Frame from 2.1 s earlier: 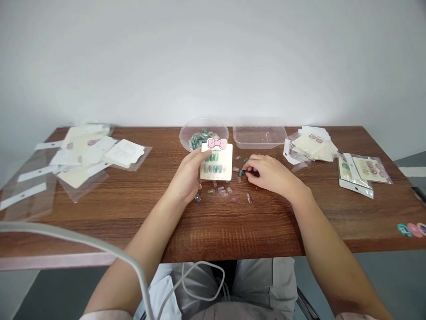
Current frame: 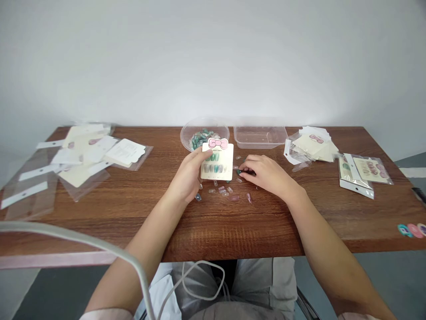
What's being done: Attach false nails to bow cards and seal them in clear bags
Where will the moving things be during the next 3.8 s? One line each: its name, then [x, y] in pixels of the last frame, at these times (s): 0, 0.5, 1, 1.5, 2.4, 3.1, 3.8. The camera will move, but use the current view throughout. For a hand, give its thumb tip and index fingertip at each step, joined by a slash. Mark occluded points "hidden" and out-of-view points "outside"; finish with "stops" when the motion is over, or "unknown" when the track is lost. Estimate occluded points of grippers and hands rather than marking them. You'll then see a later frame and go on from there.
cream nail card with pink bow: [217, 160] [219, 161] [227, 167] stops
teal false nail: [239, 171] [245, 162] [236, 165] [234, 167] stops
left hand: [215, 151]/[218, 148] [224, 157]/[222, 150] [235, 165]/[229, 154] [236, 167]/[233, 156] stops
right hand: [242, 174]/[239, 173] [246, 164]/[244, 163] [238, 167]/[235, 166] [237, 168]/[234, 166] [236, 168]/[233, 167] stops

